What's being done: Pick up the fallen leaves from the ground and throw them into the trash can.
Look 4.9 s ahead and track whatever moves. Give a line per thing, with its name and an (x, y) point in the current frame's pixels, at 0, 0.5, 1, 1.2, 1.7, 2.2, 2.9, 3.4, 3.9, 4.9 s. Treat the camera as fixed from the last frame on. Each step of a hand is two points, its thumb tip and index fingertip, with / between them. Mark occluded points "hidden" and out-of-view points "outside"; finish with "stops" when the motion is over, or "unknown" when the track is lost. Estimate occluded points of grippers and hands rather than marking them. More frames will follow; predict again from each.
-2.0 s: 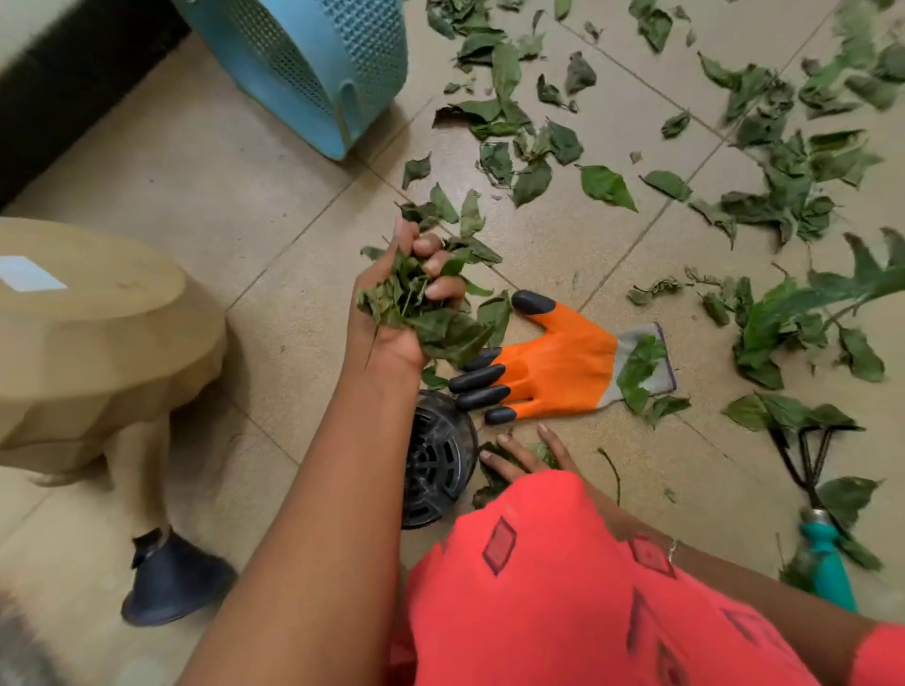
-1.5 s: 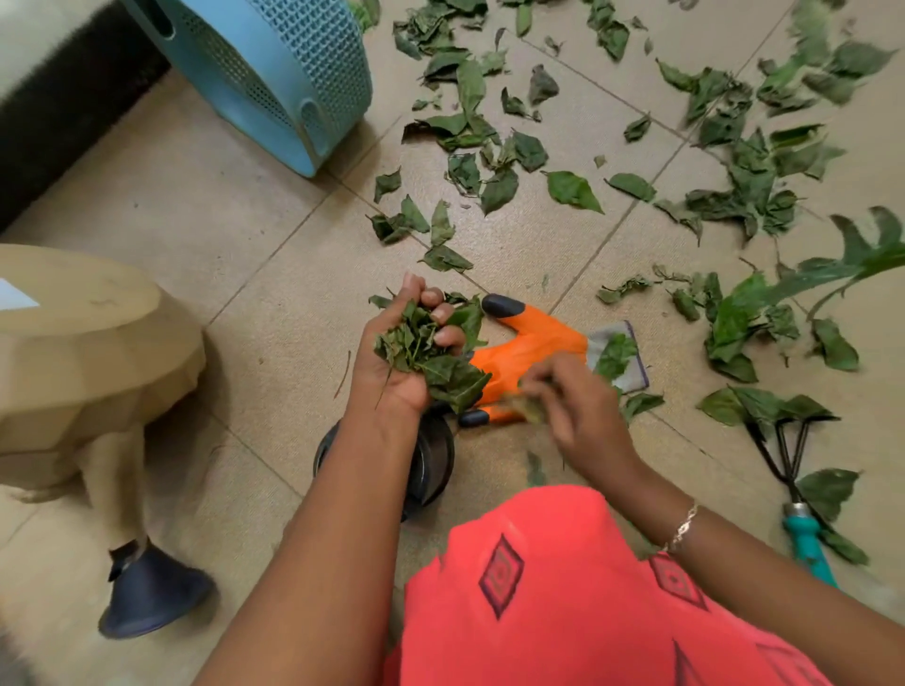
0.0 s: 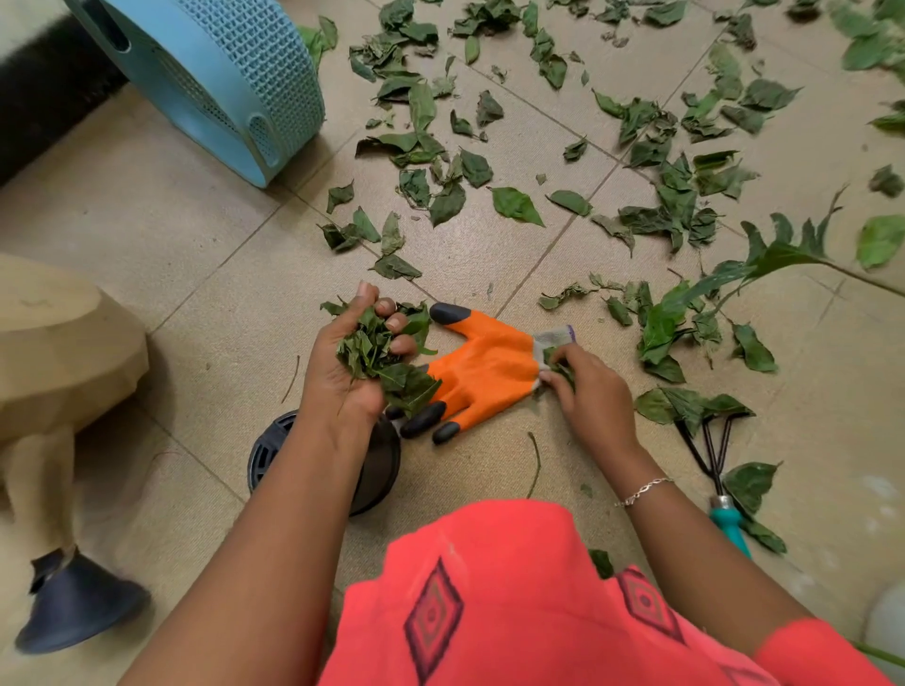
bunch of green leaves: (382, 356) (390, 366) (399, 370) (398, 374) (413, 379) (442, 394) (461, 378) (452, 366) (435, 322) outside
bunch of green leaves with a stem: (557, 368) (573, 411) (569, 394) (599, 410) hidden hidden (678, 385) (666, 350) (645, 286) outside
left hand: (374, 284)/(379, 298) (386, 291)/(388, 307) (399, 294)/(399, 308) (399, 297)/(399, 312) (418, 306)/(417, 319) (455, 320)/(454, 334) (475, 304)/(472, 319) (465, 295)/(460, 307) (442, 244)/(439, 257) outside
right hand: (539, 368)/(553, 357) (543, 416)/(575, 395) (566, 392)/(568, 390) (593, 390)/(578, 382) (495, 445)/(507, 440) (586, 538)/(600, 530) (681, 374)/(695, 387) (705, 319)/(704, 308) (642, 285)/(646, 298) outside

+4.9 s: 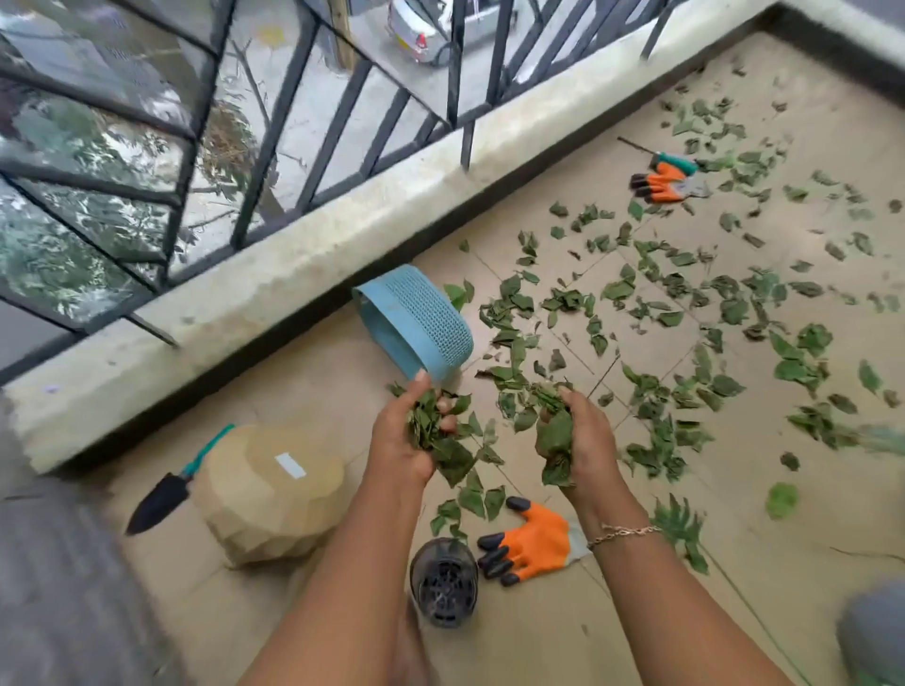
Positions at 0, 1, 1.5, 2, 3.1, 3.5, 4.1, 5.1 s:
bunch of green leaves: (436, 431) (897, 142) outside outside outside outside outside outside
bunch of green leaves with a stem: (553, 431) outside outside outside outside outside outside outside
left hand: (432, 372)/(430, 382) outside outside outside outside outside outside outside
right hand: (555, 388)/(544, 397) outside outside outside outside outside outside outside

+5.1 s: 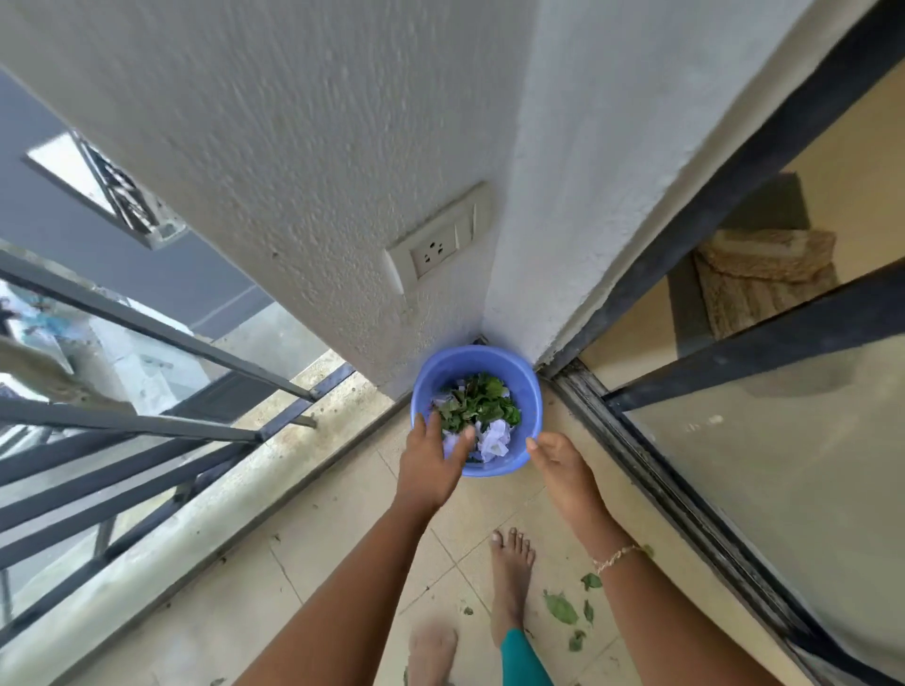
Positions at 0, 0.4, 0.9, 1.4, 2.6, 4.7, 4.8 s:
left hand: (475, 426)/(440, 406) outside/(446, 602) unknown
right hand: (521, 444)/(528, 446) outside outside unknown

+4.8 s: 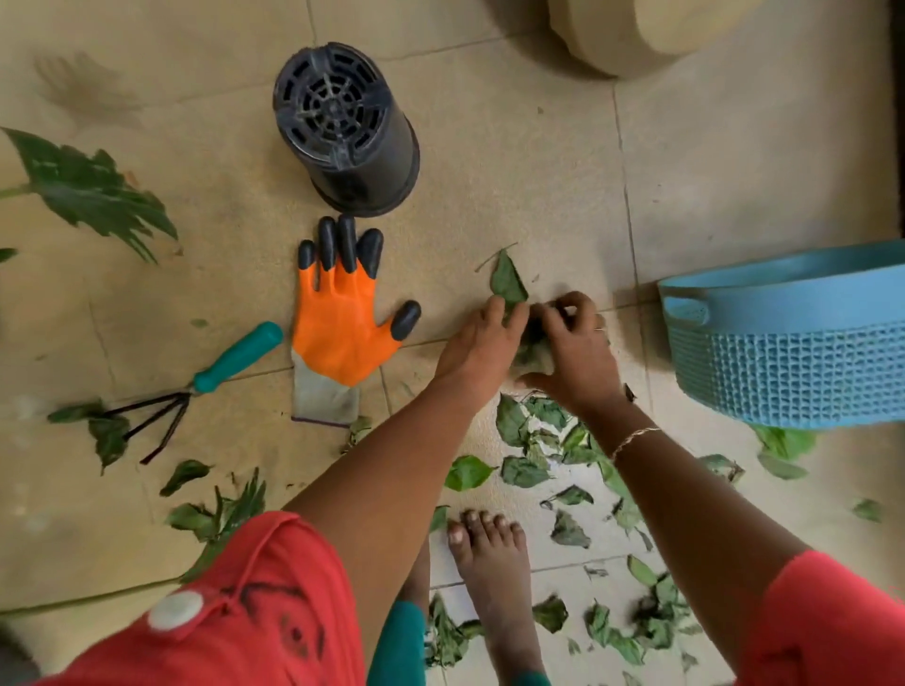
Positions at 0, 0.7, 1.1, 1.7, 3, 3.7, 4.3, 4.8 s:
small handful of leaves and twigs: (506, 280) (521, 377) (530, 433) (543, 427) (338, 470) (383, 507) (371, 484) (346, 556)
handful of wilted leaves: (537, 330) (582, 382) (629, 436) (563, 414) (468, 454) (482, 438) (452, 396) (386, 474)
left hand: (496, 354)/(519, 294) (474, 328)/(508, 289) (535, 480)/(530, 381) (525, 426)/(544, 395) (342, 461)/(330, 474) (354, 513)/(367, 481) (346, 498)/(355, 460) (375, 572)/(371, 551)

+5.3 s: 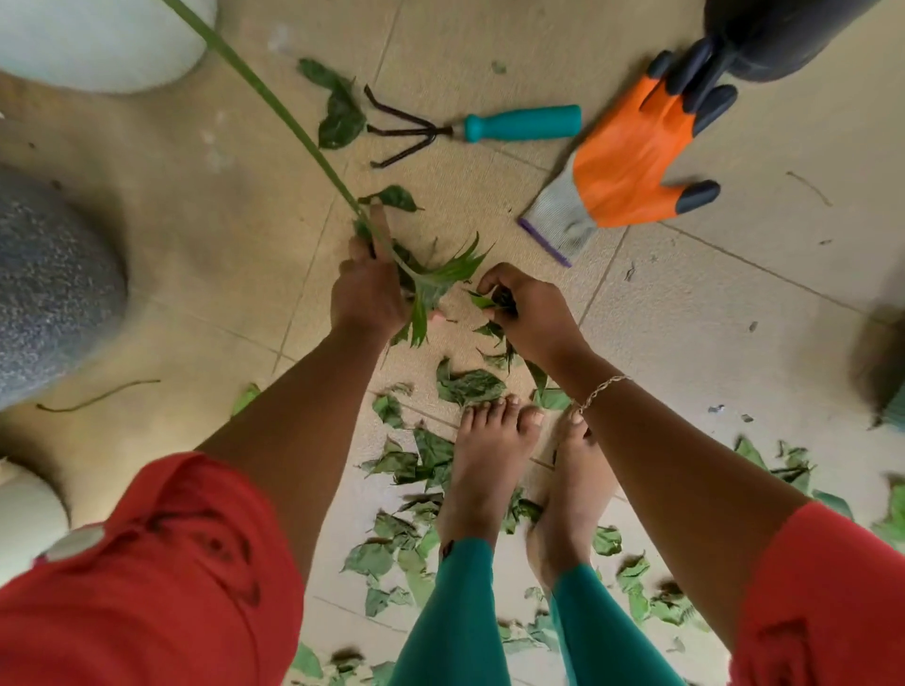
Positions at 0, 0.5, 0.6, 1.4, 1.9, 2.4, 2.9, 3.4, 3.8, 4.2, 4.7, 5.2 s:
small handful of leaves and twigs: (396, 269) (404, 228) (404, 232) (233, 416) hidden hidden hidden hidden hidden hidden outside outside
handful of wilted leaves: (501, 311) (506, 301) (508, 298) (868, 483) hidden hidden hidden hidden hidden hidden outside outside
left hand: (530, 427)/(515, 426) (528, 438)/(516, 440) (528, 439)/(515, 440) (381, 437)/(375, 409) unknown
right hand: (491, 309)/(484, 289) (500, 302)/(489, 284) (503, 298)/(493, 280) (821, 503)/(760, 453) unknown

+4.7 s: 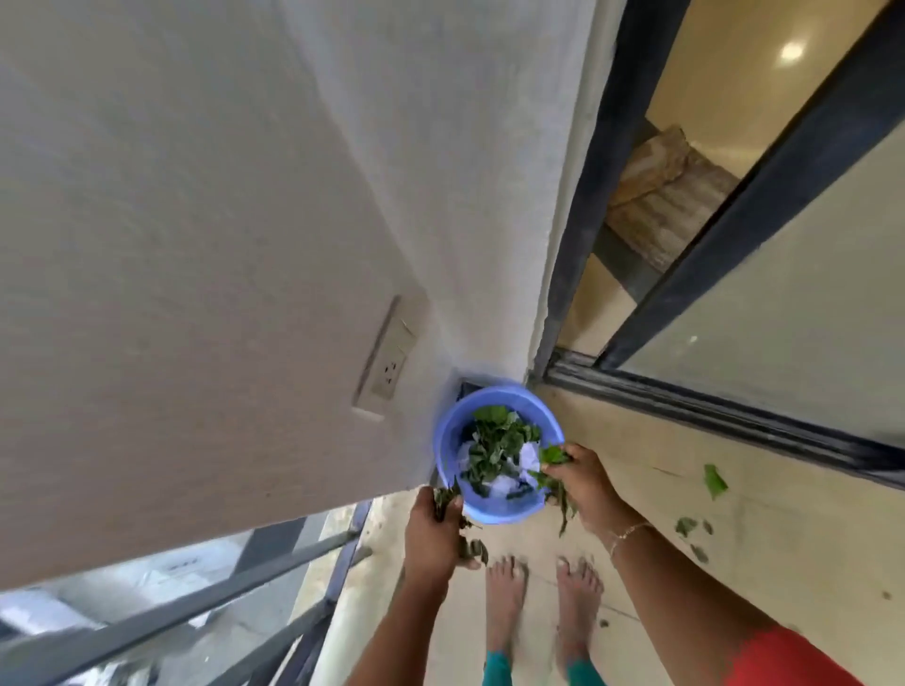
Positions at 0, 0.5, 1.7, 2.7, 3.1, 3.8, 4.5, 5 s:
small handful of leaves and twigs: (454, 516) (460, 488) (533, 499) hidden hidden hidden hidden hidden
handful of wilted leaves: (554, 474) (511, 453) (511, 453) hidden hidden hidden hidden hidden
left hand: (454, 502)/(452, 511) (463, 476)/(459, 484) (594, 640)/(568, 542) unknown
right hand: (541, 473)/(537, 464) (537, 444)/(541, 442) outside unknown

